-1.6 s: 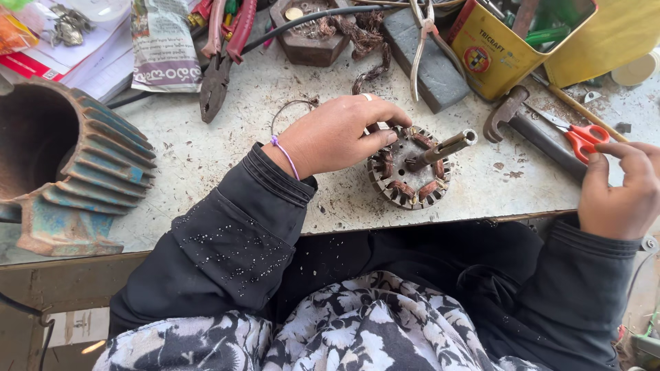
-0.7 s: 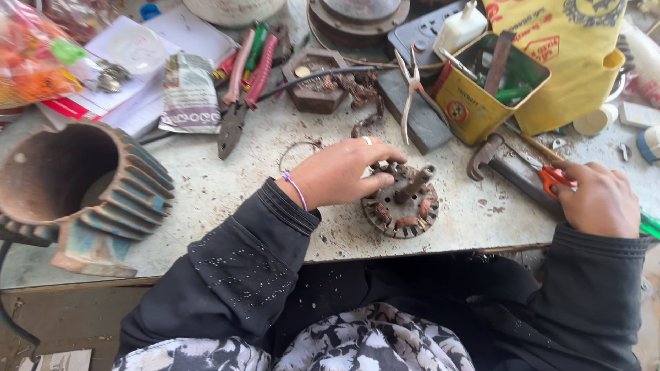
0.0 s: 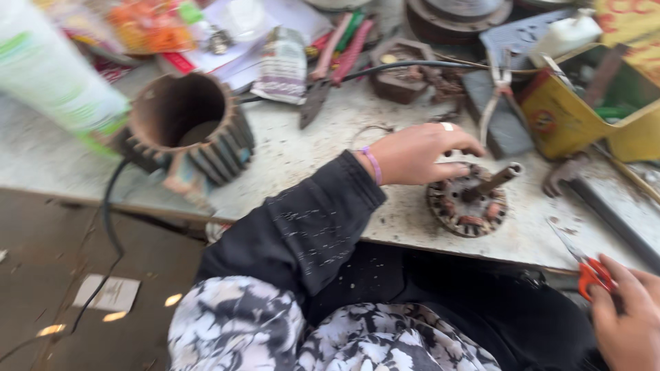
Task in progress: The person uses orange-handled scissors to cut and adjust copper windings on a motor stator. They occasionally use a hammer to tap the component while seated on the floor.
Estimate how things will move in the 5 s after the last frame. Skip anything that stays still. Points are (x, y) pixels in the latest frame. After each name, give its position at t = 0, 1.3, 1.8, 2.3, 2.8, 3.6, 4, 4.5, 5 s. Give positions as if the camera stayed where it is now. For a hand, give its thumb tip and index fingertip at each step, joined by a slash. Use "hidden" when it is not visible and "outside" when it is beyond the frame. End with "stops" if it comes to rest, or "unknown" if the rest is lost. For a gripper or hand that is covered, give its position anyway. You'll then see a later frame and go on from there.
orange-handled scissors: (586, 266) (516, 260) (499, 263) (493, 264) (487, 265) (475, 267) (479, 270) (479, 274) (459, 286)
left hand: (465, 174)/(483, 151) (461, 180)/(480, 156) (454, 185)/(474, 158) (453, 189)/(471, 166) (454, 196)/(473, 169) (457, 202)/(474, 170) (462, 203)/(471, 167) (469, 207)/(475, 170) (469, 203)/(470, 151)
right hand: (594, 288)/(605, 264) (515, 284)/(499, 253) (511, 290)/(473, 253) (502, 292)/(467, 256) (501, 291)/(462, 258) (496, 293)/(448, 264) (513, 302)/(442, 267) (534, 300)/(442, 276) (514, 317)/(426, 302)

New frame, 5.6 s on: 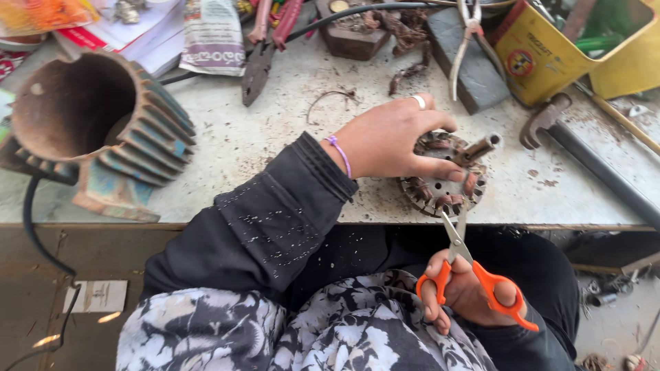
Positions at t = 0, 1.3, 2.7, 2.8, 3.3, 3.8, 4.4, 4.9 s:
orange-handled scissors: (461, 258) (454, 257) (452, 276) (455, 268) (460, 257) (458, 253) (453, 246) (447, 230)
motor stator with shaft and copper windings: (442, 174) (443, 174) (436, 173) (436, 173) (437, 175) (436, 175) (437, 172) (431, 165)
left hand: (457, 181)/(449, 130) (459, 187)/(454, 130) (468, 180)/(449, 132) (466, 189)/(449, 132) (465, 173)/(442, 131) (462, 178)/(442, 129) (460, 179)/(442, 126) (457, 167)/(433, 120)
right hand: (514, 283)/(430, 271) (515, 266)/(436, 284) (477, 304)/(424, 282) (467, 303)/(426, 276) (443, 285)/(466, 246) (441, 283)/(460, 238) (440, 276)/(463, 242) (434, 255)/(458, 225)

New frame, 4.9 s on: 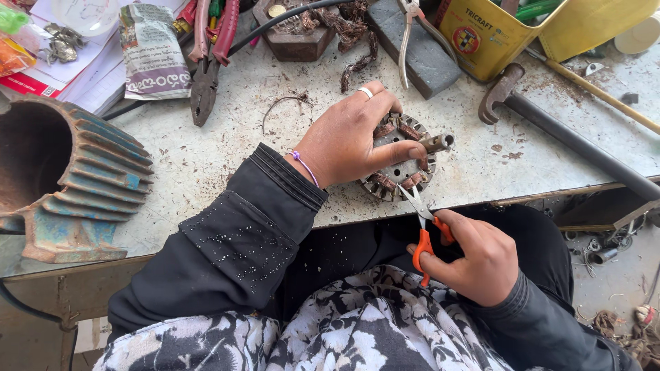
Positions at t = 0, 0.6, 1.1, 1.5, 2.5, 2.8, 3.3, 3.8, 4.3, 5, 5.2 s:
orange-handled scissors: (426, 222) (431, 236) (434, 228) (431, 229) (432, 219) (436, 213) (432, 214) (422, 231) (427, 237) stops
motor stator with shaft and copper windings: (397, 159) (399, 161) (397, 161) (399, 164) (404, 161) (405, 160) (405, 162) (398, 167) (401, 169) (409, 167) (406, 168)
left hand: (420, 157)/(393, 113) (423, 162)/(400, 114) (418, 165)/(397, 116) (420, 178)/(407, 116) (431, 167)/(417, 123) (437, 181)/(422, 117) (451, 193)/(433, 127) (433, 190)/(422, 129) (434, 187)/(426, 131) (430, 169)/(426, 126) (433, 171)/(426, 127)
right hand: (418, 249)/(436, 214) (431, 265)/(414, 241) (426, 261)/(445, 216) (422, 262)/(446, 220) (421, 251)/(439, 220) (431, 247)/(446, 205) (417, 251)/(443, 220) (412, 263)/(420, 228) (423, 270)/(420, 246) (447, 260)/(419, 258) (446, 257)/(416, 253)

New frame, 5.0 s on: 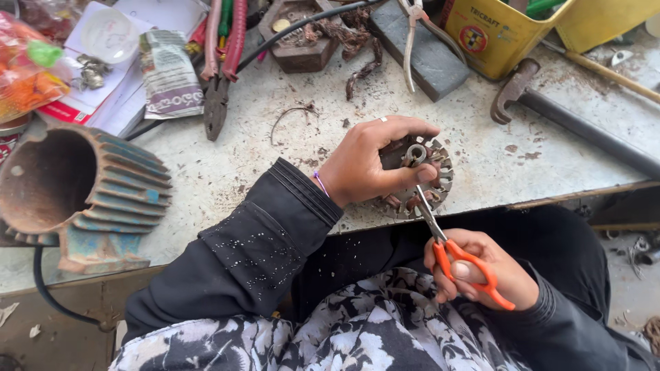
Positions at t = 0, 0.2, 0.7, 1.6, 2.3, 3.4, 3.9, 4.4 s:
orange-handled scissors: (441, 241) (440, 242) (422, 245) (436, 251) (446, 261) (441, 248) (446, 249) (449, 265)
motor stator with shaft and copper windings: (412, 175) (410, 176) (408, 174) (408, 183) (402, 181) (401, 191) (404, 192) (409, 198)
left hand: (431, 178)/(431, 133) (436, 180)/(431, 134) (431, 186)/(430, 133) (440, 185)/(434, 144) (435, 178)/(431, 151) (440, 213)/(432, 152) (435, 210)/(429, 151) (436, 213)/(436, 154)
right hand: (455, 268)/(430, 264) (455, 265)/(427, 259) (425, 267)/(407, 261) (456, 270)/(425, 275) (444, 299)/(457, 249) (428, 291)/(443, 241) (447, 287)/(438, 255) (454, 303)/(437, 273)

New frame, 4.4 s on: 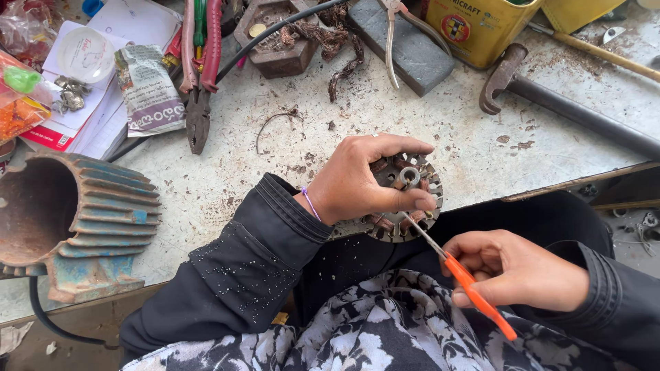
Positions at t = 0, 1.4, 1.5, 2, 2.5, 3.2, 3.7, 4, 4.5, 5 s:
orange-handled scissors: (449, 261) (406, 244) (400, 245) (403, 233) (442, 250) (486, 219) (473, 191) (474, 208) (429, 252) (414, 243)
motor stator with shaft and copper windings: (401, 198) (393, 187) (389, 189) (391, 181) (392, 173) (401, 169) (417, 168) (424, 173) (435, 176) (418, 172)
left hand: (429, 213)/(426, 150) (417, 189)/(413, 152) (413, 181)/(408, 157) (414, 152)/(408, 146) (401, 139)/(398, 137) (407, 133)/(405, 126) (406, 146)/(412, 130) (419, 148)/(426, 129) (438, 159)/(434, 114) (430, 311)/(405, 245)
right hand: (455, 300)/(438, 269) (393, 277)/(402, 253) (386, 279)/(401, 252) (411, 261)/(397, 228) (428, 306)/(436, 253) (459, 213)/(447, 208) (511, 192)/(489, 187) (491, 217)/(479, 207) (395, 283)/(415, 239) (398, 302)/(401, 200)

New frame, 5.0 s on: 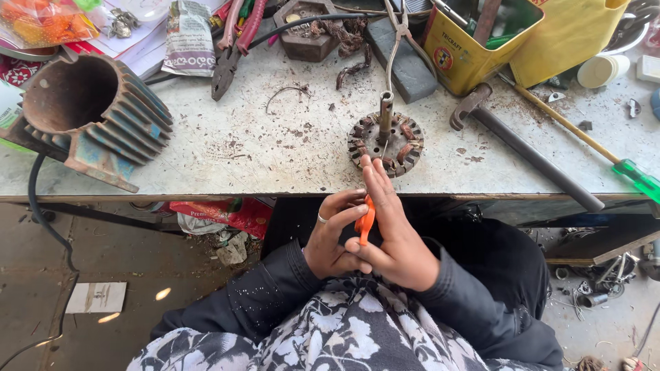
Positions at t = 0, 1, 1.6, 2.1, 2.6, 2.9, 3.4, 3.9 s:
orange-handled scissors: (369, 204) (334, 148) (337, 154) stops
left hand: (370, 265)/(362, 206) (335, 156)/(338, 123) (328, 156)/(344, 143) (331, 139)/(344, 146) (334, 141)/(345, 142) (328, 153)/(346, 142) (333, 150)/(347, 144) (333, 151)/(346, 148)
right hand: (346, 244)/(367, 166) (401, 177)/(399, 153) (401, 178)/(397, 154) (400, 179)/(397, 156) stops

